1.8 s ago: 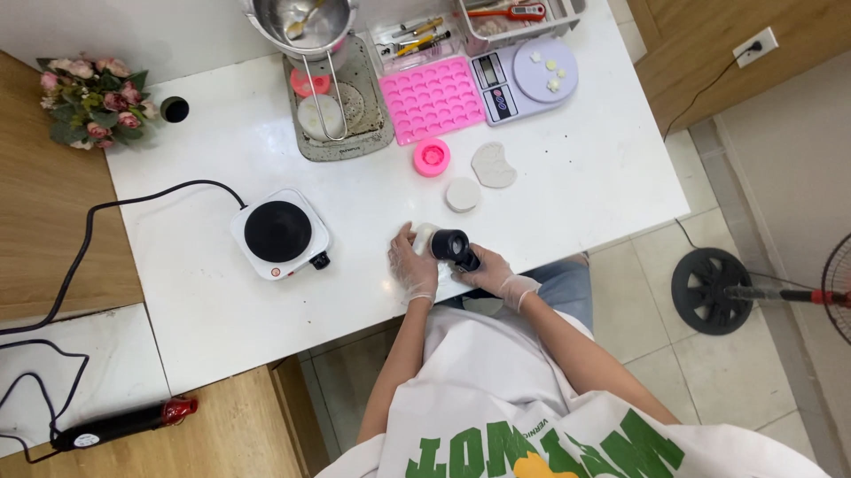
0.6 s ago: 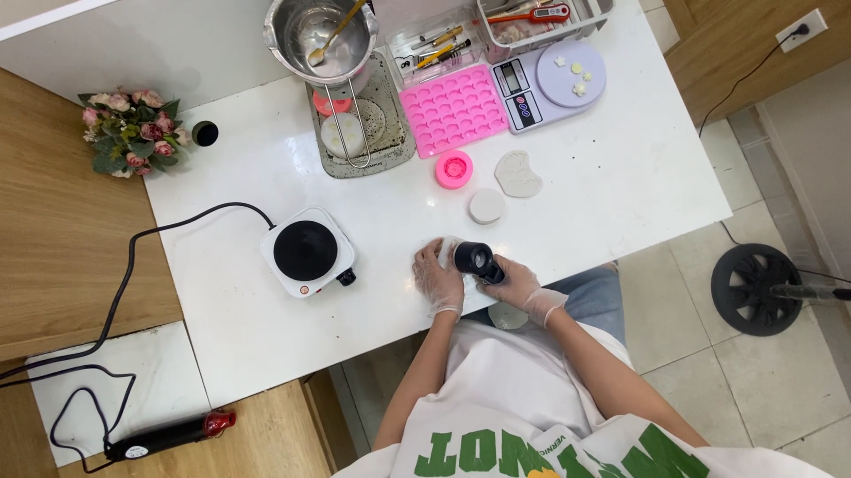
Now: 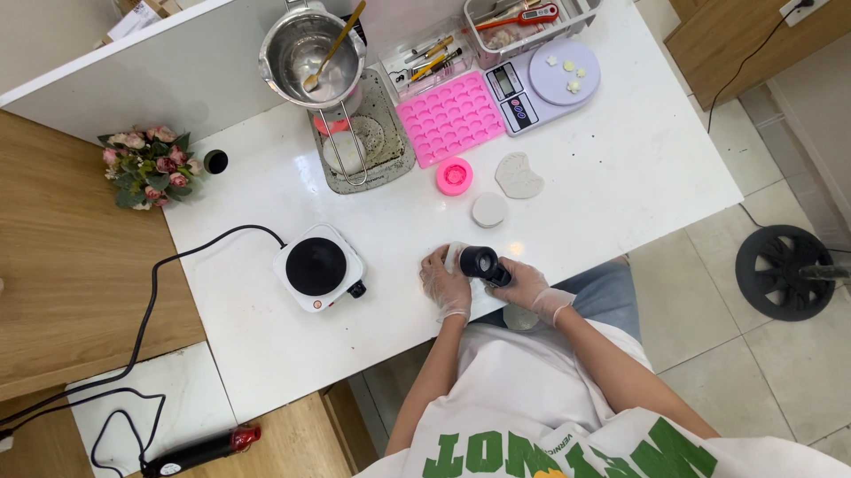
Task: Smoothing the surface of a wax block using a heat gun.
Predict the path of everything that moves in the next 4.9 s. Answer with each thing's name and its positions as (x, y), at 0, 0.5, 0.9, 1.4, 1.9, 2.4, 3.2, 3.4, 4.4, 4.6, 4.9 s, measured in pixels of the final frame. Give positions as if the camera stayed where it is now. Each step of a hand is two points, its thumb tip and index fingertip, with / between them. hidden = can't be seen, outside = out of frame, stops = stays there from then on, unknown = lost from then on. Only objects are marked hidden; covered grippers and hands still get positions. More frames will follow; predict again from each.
black handheld blower (heat gun): (481, 263) (496, 256) (492, 255) (494, 255) (500, 247) (500, 247) (498, 249) (503, 260) (542, 260) (542, 287) (504, 311)
rectangular white mold with wax block: (453, 256) hidden hidden hidden (461, 259) (461, 259) (444, 259) (426, 269) (420, 324) (428, 304) (431, 305)
left hand: (460, 253)/(449, 249) (489, 262)/(479, 228) (491, 260)/(478, 223) (491, 274)/(469, 228) (479, 281)/(466, 255) (475, 283)/(462, 254) (462, 276)/(428, 246) (437, 287)/(410, 255) (380, 331)/(403, 268) (381, 296)/(421, 246) (395, 291)/(417, 253)
right hand: (490, 294)/(495, 276) (492, 290)/(499, 273) (489, 288)/(496, 271) (490, 289)/(496, 272) (493, 288)/(500, 271) (494, 287)/(500, 267) (486, 290)/(495, 270) (482, 307)/(488, 292) (501, 321)/(512, 303) (512, 323)/(529, 320) (501, 323)/(514, 308)

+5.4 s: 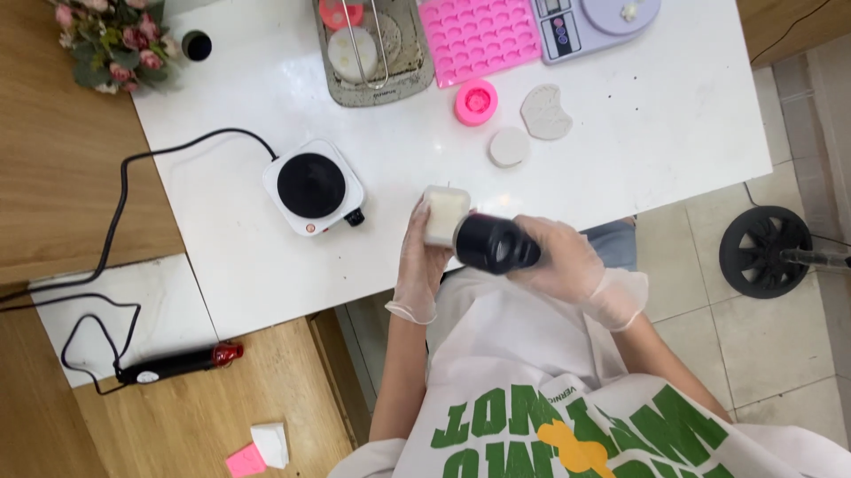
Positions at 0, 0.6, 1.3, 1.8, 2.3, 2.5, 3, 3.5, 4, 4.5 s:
black handheld blower (heat gun): (495, 244) (511, 213) (530, 171) (549, 161) (544, 158) (548, 157) (547, 163) (549, 169) (551, 172) (558, 175)
rectangular white mold with wax block: (445, 216) (467, 190) (477, 132) outside outside outside stops
round white mold with yellow-flecked wax: (352, 52) (352, 52) (352, 52) (352, 52) (352, 52) (352, 52) (352, 52) (346, 50) (365, 35) (379, 42)
left hand: (426, 207)/(426, 189) (435, 168)/(449, 152) (502, 162)/(459, 109) (426, 26)/outside outside (405, 10)/outside (412, 6)/outside (384, 44)/(310, 33) (400, 27)/(343, 8) (413, 38)/(351, 18)
right hand: (506, 275)/(512, 245) (517, 249)/(526, 226) (516, 213)/(533, 201) (533, 202)/(544, 182) (530, 199)/(539, 178) (531, 199)/(541, 180) (530, 204)/(540, 186) (530, 210)/(540, 194) (535, 215)/(546, 193) (539, 216)/(549, 199)

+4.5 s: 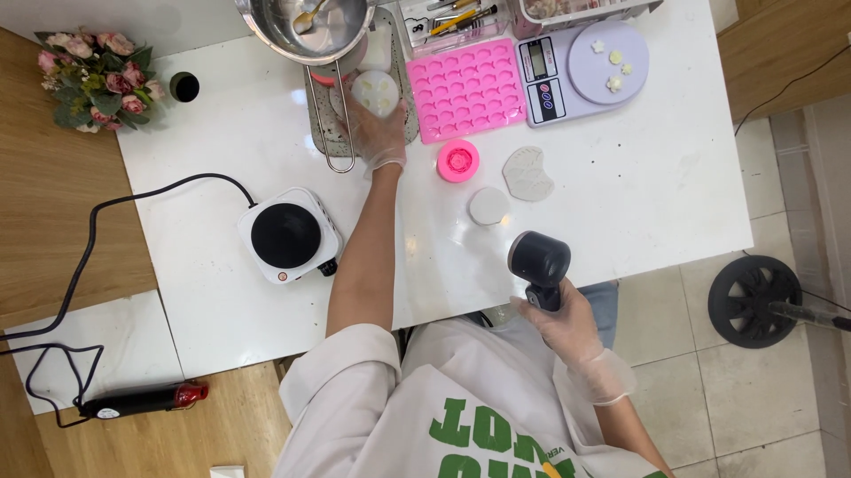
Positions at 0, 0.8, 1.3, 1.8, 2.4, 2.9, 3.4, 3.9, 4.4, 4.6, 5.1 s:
black handheld blower (heat gun): (540, 263) (536, 266) (501, 278) (480, 291) (494, 275) (474, 295) (486, 282) (508, 264) (504, 267) (502, 268) (458, 275)
round white mold with yellow-flecked wax: (375, 94) (403, 188) (447, 273) (449, 270) (449, 273) (451, 267) (449, 270) (451, 273) (451, 273) (451, 273) (440, 280)
left hand: (405, 102)/(342, 83) (432, 201)/(372, 169) (462, 299)/(430, 243) (460, 294)/(427, 258) (461, 298)/(432, 265) (453, 294)/(433, 260) (463, 295)/(428, 261) stops
right hand: (518, 306)/(531, 286) (510, 308)/(531, 291) (500, 321)/(512, 300) (484, 331)/(495, 305) (497, 312)/(510, 291) (484, 333)/(495, 305) (489, 317)/(503, 295) (498, 301)/(516, 285) (493, 302)/(512, 286) (494, 304)/(510, 287) (472, 310)/(483, 286)

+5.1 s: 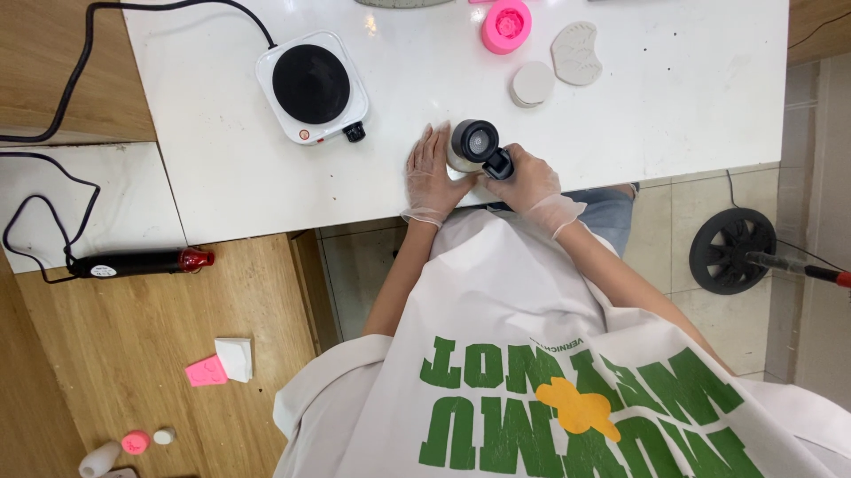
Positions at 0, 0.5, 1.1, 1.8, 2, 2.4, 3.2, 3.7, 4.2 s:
black handheld blower (heat gun): (479, 143) (481, 146) (488, 151) (487, 159) (481, 160) (463, 161) (481, 156) (471, 148) (470, 143)
round white mold with yellow-flecked wax: (456, 154) (456, 151) (460, 145) (466, 136) (468, 134) (458, 137) (459, 139) (453, 139) (449, 142)
left hand: (479, 177)/(448, 124) (466, 182)/(439, 129) (484, 121)/(482, 114) (484, 127)/(480, 118) (471, 143)/(460, 120) (462, 185)/(442, 119) (462, 170)/(443, 106) stops
right hand: (488, 181)/(502, 160) (485, 185)/(504, 172) (481, 190)/(498, 169) (475, 188)/(498, 159) (477, 185)/(496, 164) (466, 185)/(474, 145) (464, 177)/(487, 136) (451, 168)/(476, 122) (453, 165)/(474, 119)

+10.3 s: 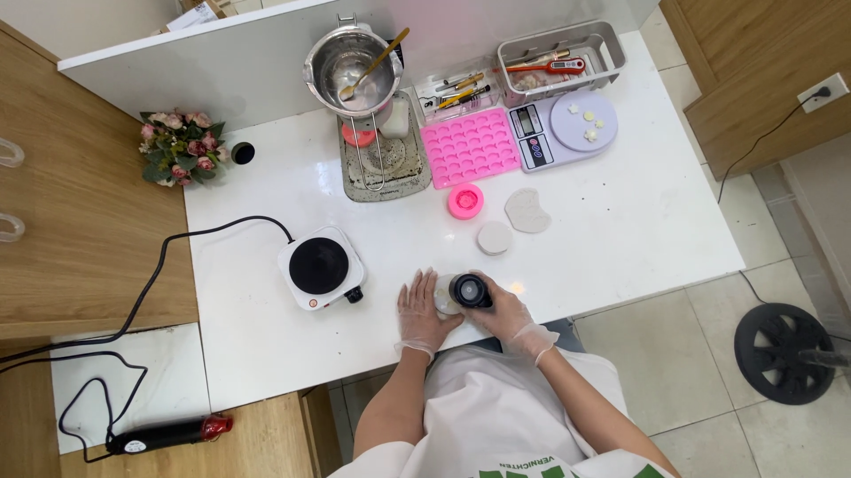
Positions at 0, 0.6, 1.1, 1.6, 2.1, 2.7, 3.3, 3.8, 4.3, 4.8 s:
right hand: (462, 313)/(472, 273) (460, 313)/(477, 277) (463, 312)/(482, 276) (471, 308)/(489, 274) (466, 316)/(479, 280) (469, 318)/(484, 281) (467, 313)/(488, 282) (466, 303)/(484, 272) (451, 313)/(467, 276) (455, 317)/(467, 274)

